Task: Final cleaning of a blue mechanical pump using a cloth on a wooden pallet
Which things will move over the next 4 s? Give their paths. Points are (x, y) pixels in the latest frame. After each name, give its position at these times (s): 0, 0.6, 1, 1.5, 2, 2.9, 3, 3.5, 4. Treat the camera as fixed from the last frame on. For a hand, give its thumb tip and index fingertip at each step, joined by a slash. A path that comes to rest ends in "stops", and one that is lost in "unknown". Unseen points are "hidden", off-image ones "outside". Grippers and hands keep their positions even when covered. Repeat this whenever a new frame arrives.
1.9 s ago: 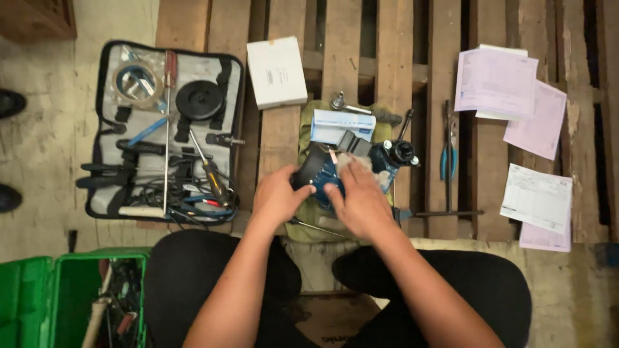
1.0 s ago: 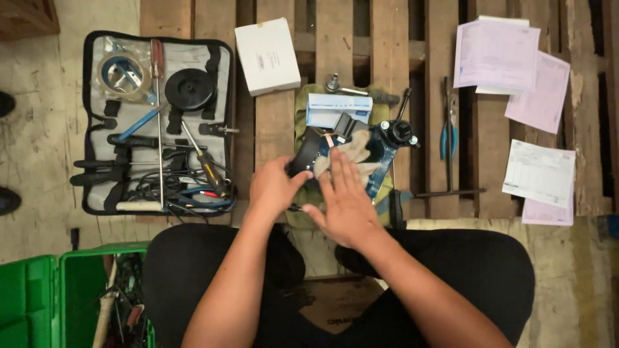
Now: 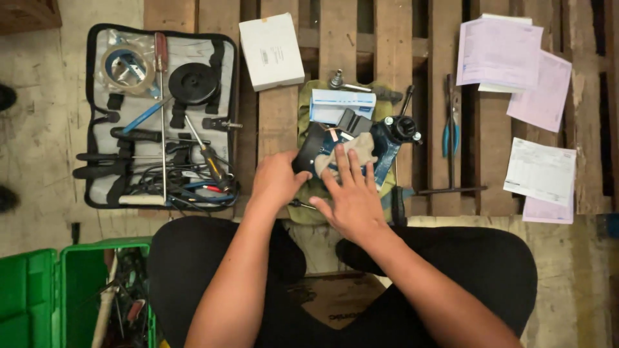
off-white cleaning cloth: (348, 155) (374, 167) (402, 171) (361, 161) (352, 174) (329, 169) (337, 162) (366, 161) (369, 154)
left hand: (309, 174)/(298, 155) (308, 176)/(299, 156) (309, 176)/(298, 156) (309, 176)/(298, 155) (307, 178)/(297, 158) (294, 173)/(295, 154) (297, 176)/(296, 155) (315, 173)/(299, 148) (327, 161)/(305, 147)
right hand: (310, 202)/(323, 173) (384, 166)/(383, 160) (408, 174)/(409, 160) (360, 170)/(359, 162) (353, 175)/(354, 172) (306, 197)/(308, 184) (329, 178)/(334, 168) (346, 186)/(361, 165) (345, 162)/(372, 154)

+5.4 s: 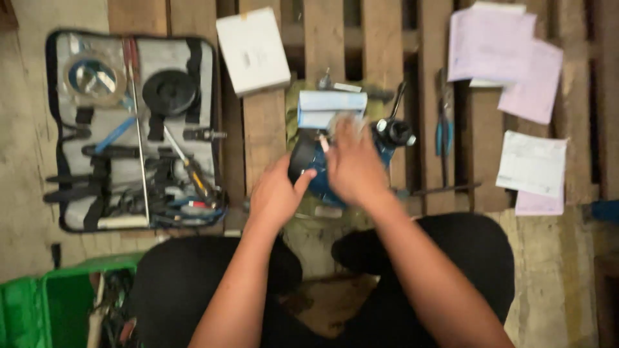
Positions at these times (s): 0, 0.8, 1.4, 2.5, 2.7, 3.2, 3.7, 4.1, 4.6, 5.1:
off-white cleaning cloth: (346, 126) (352, 133) (349, 140) (380, 223) (417, 193) (373, 183) (354, 196) (342, 247) (359, 246) (319, 207)
left hand: (316, 171)/(294, 156) (317, 173)/(294, 159) (317, 173)/(293, 159) (324, 172)/(290, 142) (347, 165)/(334, 119) (320, 166)/(317, 161) (305, 197)/(316, 176) (303, 251)/(305, 229) (333, 263)/(333, 247) (306, 219)/(303, 205)
right hand: (325, 149)/(337, 123) (334, 142)/(345, 131) (320, 159)/(348, 140) (386, 232)/(382, 222) (426, 202)/(422, 182) (374, 196)/(368, 187) (361, 213)/(357, 194) (339, 245)/(339, 236) (385, 234)/(386, 219) (337, 225)/(333, 204)

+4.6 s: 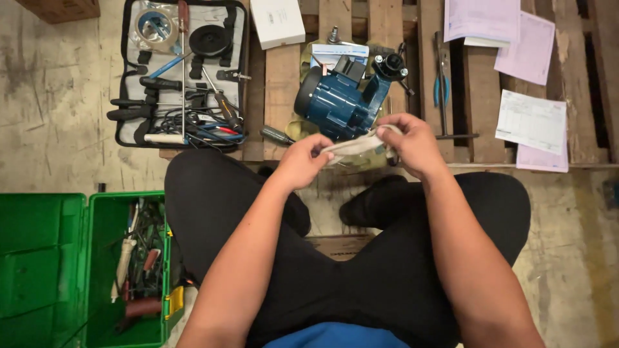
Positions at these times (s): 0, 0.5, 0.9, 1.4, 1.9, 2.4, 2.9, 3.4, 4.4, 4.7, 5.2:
off-white cleaning cloth: (356, 145) (323, 119) (328, 120) (330, 117) (329, 118) (333, 121) (330, 117) (330, 115) (335, 110) (336, 109) (367, 125)
left hand: (333, 158)/(334, 148) (312, 131)/(310, 121) (322, 135)/(324, 128) (327, 132)/(328, 127) (327, 136)/(321, 125) (322, 128)/(325, 117) (316, 119)/(315, 105) (325, 122)/(328, 109) stops
right hand: (377, 131)/(379, 121) (338, 134)/(335, 115) (333, 128)/(337, 119) (331, 130)/(339, 122) (333, 128)/(338, 118) (338, 136)/(337, 119) (335, 132)/(337, 115) (333, 131)/(336, 117) (338, 128)/(336, 117) (337, 122)/(337, 114) (368, 113)/(374, 127)

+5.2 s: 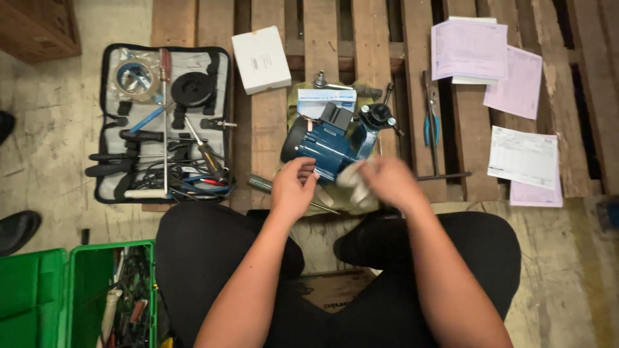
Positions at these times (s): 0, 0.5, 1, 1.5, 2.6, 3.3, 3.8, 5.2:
blue mechanical pump: (332, 141) (331, 140) (328, 140) (328, 140) (330, 140) (332, 142) (333, 144) (334, 164)
off-white cleaning cloth: (356, 182) (329, 160) (341, 153) (342, 148) (320, 154) (357, 185) (380, 150) hidden
left hand: (315, 176)/(313, 162) (331, 186)/(315, 165) (334, 185)/(315, 165) (336, 183)/(309, 158) (331, 182)/(307, 162) (335, 189)/(326, 173) (288, 126)/(281, 126) (307, 115)/(301, 129)
right hand: (356, 172)/(363, 183) (333, 171)/(336, 172) (344, 158)/(340, 153) (339, 146)/(341, 139) (322, 161)/(317, 145) (353, 184)/(356, 171) (389, 138)/(390, 136) (360, 143)/(359, 154)

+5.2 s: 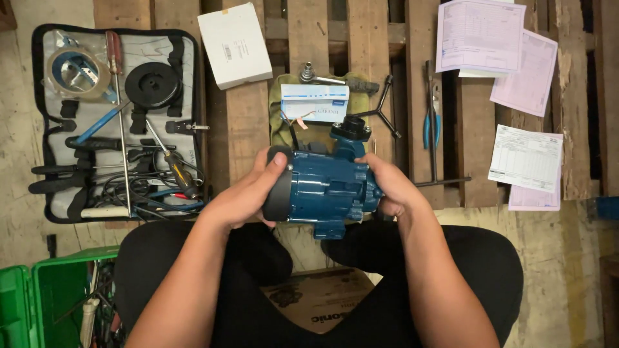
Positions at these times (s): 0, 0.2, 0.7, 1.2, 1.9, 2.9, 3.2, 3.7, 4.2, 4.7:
blue mechanical pump: (322, 184) (320, 184) (316, 167) (318, 167) (322, 165) (325, 166) (326, 166) (316, 166) (313, 164) (309, 159)
off-white cleaning cloth: hidden hidden hidden (346, 157) (334, 163) (355, 174) (350, 177) (361, 161) (360, 162) (351, 177)
left hand: (286, 149)/(282, 149) (283, 146)/(279, 151) (290, 147)/(272, 144) (306, 153)/(281, 145) (309, 151)/(282, 143) (313, 161)/(289, 147) (312, 160)/(290, 148) (285, 153)/(277, 152) (286, 151)/(278, 146) (281, 144)/(268, 144)
right hand: (352, 158)/(351, 169) (351, 154)/(348, 167) (357, 127)/(346, 147) (341, 178)/(352, 146) (306, 198)/(303, 182) (328, 195)/(315, 175) (328, 202)/(315, 183) (358, 179)/(356, 173) (363, 180)/(354, 160) (345, 194)/(339, 167)

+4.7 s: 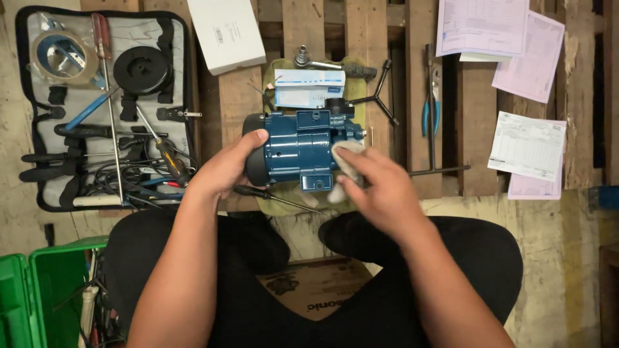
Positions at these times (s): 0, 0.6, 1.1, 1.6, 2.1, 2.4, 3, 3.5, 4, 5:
blue mechanical pump: (304, 147) (301, 146) (300, 143) (301, 140) (305, 143) (306, 146) (313, 140) (320, 149) (320, 169) (331, 149)
off-white cleaning cloth: (346, 164) (343, 160) (339, 157) (329, 139) (344, 148) (304, 164) (348, 157) (367, 175) (366, 194) hidden
left hand: (274, 130)/(262, 131) (270, 127)/(266, 140) (269, 123)/(265, 139) (269, 124)/(267, 140) (273, 132)/(267, 138) (274, 135)/(268, 138) (285, 138)/(273, 137) (291, 137)/(278, 133) (295, 168)/(274, 144) (276, 197)/(292, 152)
right hand: (339, 182)/(334, 155) (349, 180)/(338, 157) (341, 163)/(337, 152) (293, 164)/(293, 159) (300, 153)/(294, 147) (301, 172)/(302, 169) (288, 168)/(278, 148) (377, 121)/(365, 131) (373, 144)/(358, 159) (347, 141)/(364, 124)

